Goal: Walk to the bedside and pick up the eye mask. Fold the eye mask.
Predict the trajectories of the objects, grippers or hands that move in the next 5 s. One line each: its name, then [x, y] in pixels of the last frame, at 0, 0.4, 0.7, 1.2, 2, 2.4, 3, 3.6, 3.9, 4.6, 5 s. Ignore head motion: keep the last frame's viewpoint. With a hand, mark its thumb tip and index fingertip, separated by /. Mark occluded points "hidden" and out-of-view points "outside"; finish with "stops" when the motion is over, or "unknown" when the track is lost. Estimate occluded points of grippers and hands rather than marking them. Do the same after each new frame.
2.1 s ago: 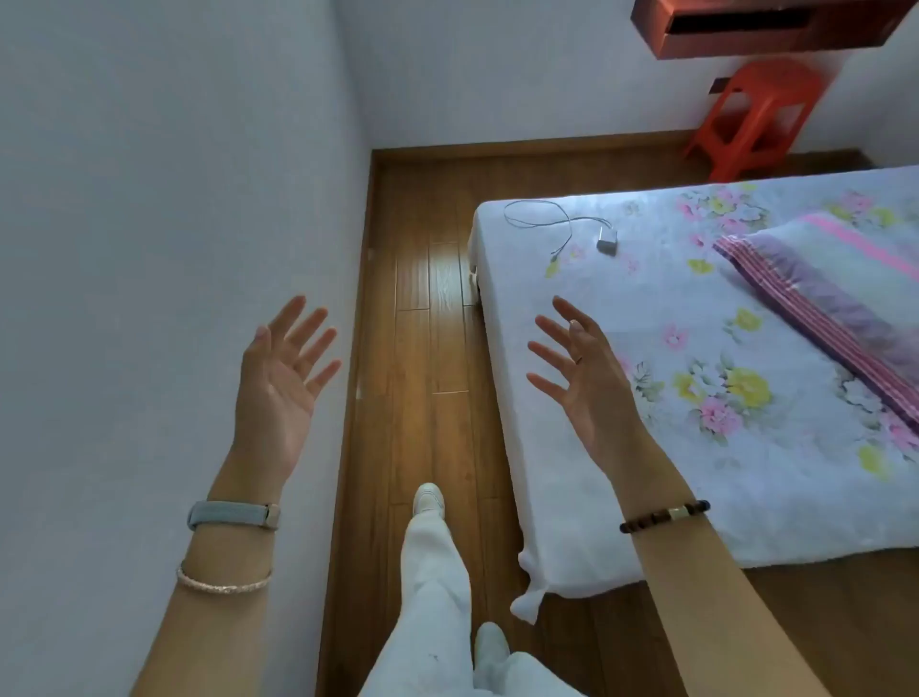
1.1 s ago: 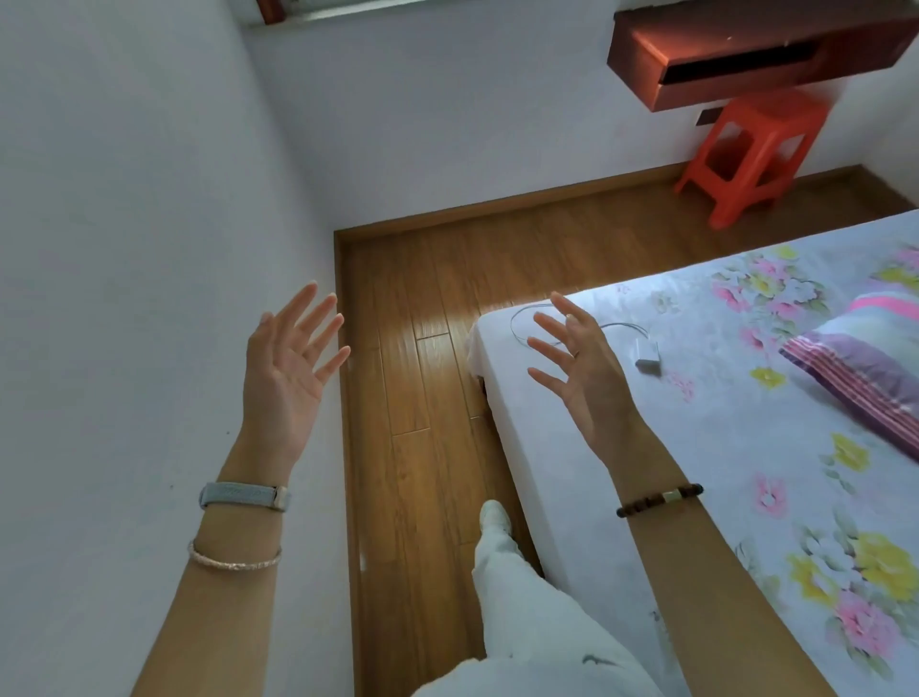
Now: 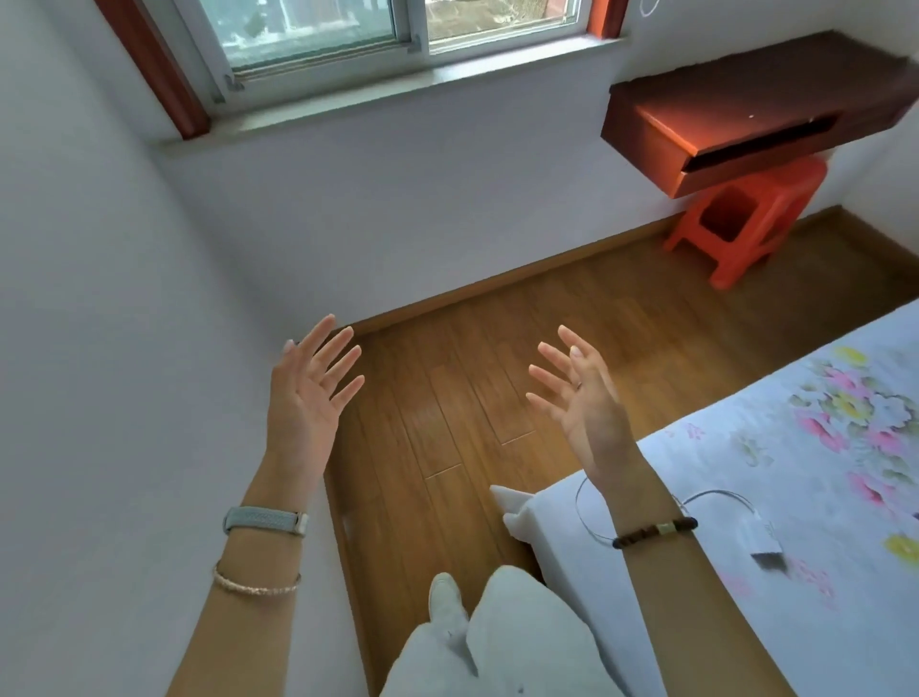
left hand: [295, 343]/[334, 317] [380, 220]/[410, 217] [458, 134]/[482, 139] [599, 94]/[616, 108] [845, 56]/[860, 75] outside outside outside outside outside outside
right hand: [569, 347]/[554, 326] [597, 270]/[590, 256] [630, 205]/[618, 197] [736, 175]/[732, 169] outside outside outside outside outside outside outside

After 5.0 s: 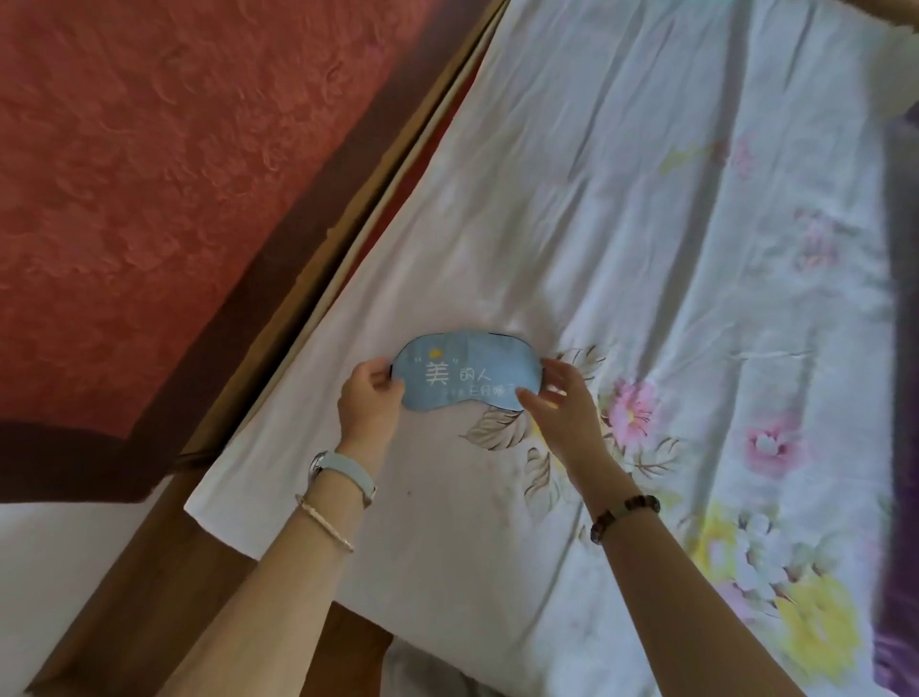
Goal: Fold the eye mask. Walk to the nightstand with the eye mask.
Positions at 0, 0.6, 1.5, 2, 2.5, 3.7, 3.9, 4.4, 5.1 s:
light blue eye mask: [467, 369] [471, 343] outside outside outside outside outside hidden hidden
left hand: [396, 383]/[391, 367] [392, 333]/[388, 331] unknown
right hand: [520, 391]/[540, 363] [548, 371]/[542, 369] [762, 586]/[660, 547] [639, 576]/[522, 577] [665, 695]/[563, 573] outside outside unknown

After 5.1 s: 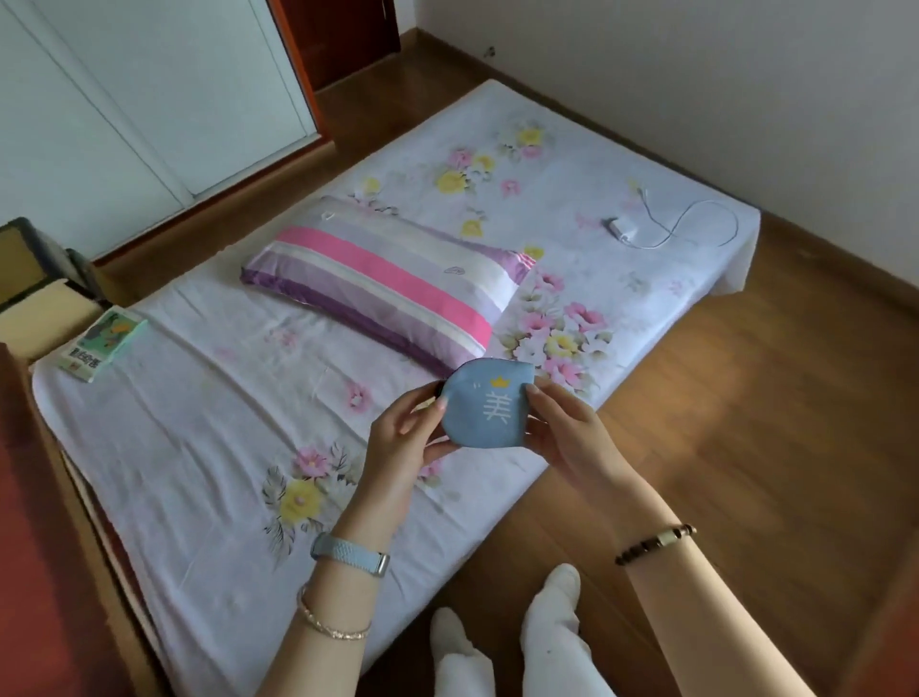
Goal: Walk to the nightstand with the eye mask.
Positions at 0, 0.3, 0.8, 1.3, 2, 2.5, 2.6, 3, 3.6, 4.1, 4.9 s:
light blue eye mask: [487, 404] [648, 355] [829, 302] [896, 205] outside outside outside outside outside outside outside
left hand: [443, 399]/[450, 385] [609, 343]/[613, 332] [788, 281]/[800, 273] [858, 187]/[871, 182] outside outside outside outside outside outside outside
right hand: [528, 389]/[508, 389] [685, 355]/[667, 342] [874, 311]/[846, 299] outside/[915, 204] outside outside outside outside outside outside outside

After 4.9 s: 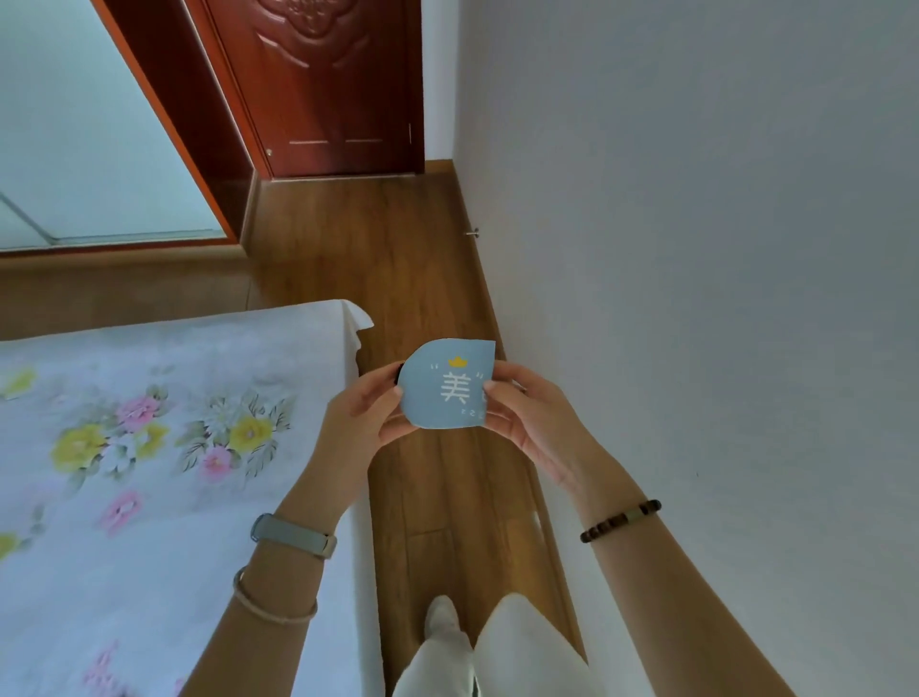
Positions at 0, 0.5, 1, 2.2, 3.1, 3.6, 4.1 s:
light blue eye mask: [447, 384] [391, 245] [357, 150] [242, 36] [59, 44] outside outside
left hand: [399, 387]/[405, 366] [352, 247]/[354, 238] [325, 152]/[327, 147] [218, 42]/[218, 39] [38, 49]/[34, 54] outside outside
right hand: [485, 385]/[475, 369] [422, 240]/[411, 235] [381, 143]/[372, 142] [257, 26]/[250, 29] [68, 30]/[60, 39] outside outside

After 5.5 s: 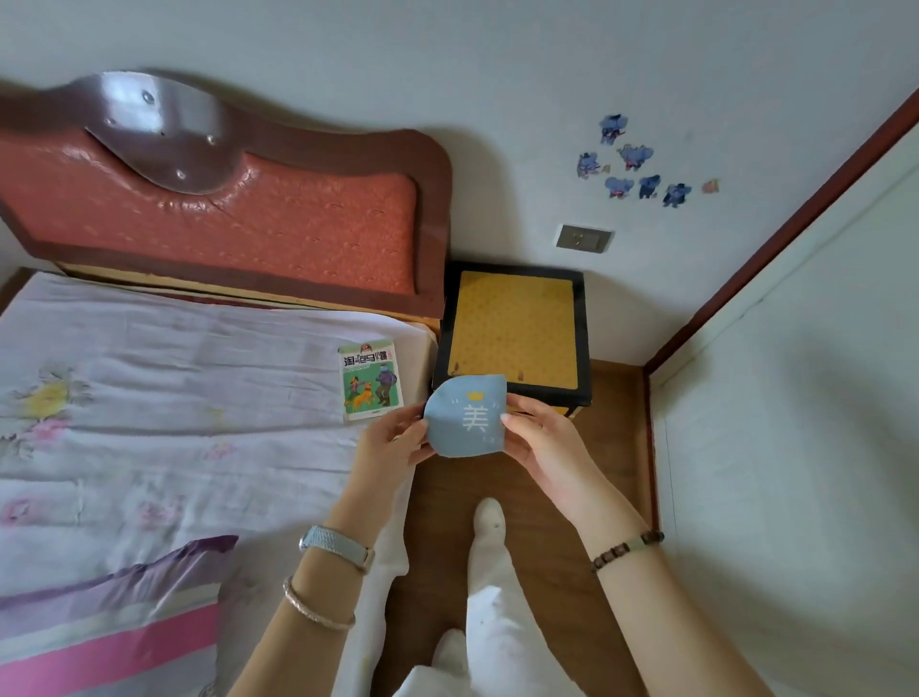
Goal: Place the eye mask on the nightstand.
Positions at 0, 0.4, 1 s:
light blue eye mask: [465, 415] [479, 325] [471, 332]
left hand: [420, 425]/[428, 409] [447, 333]/[450, 324] [447, 336]/[447, 329]
right hand: [505, 417]/[500, 396] [506, 321]/[501, 315] [486, 329]/[484, 327]

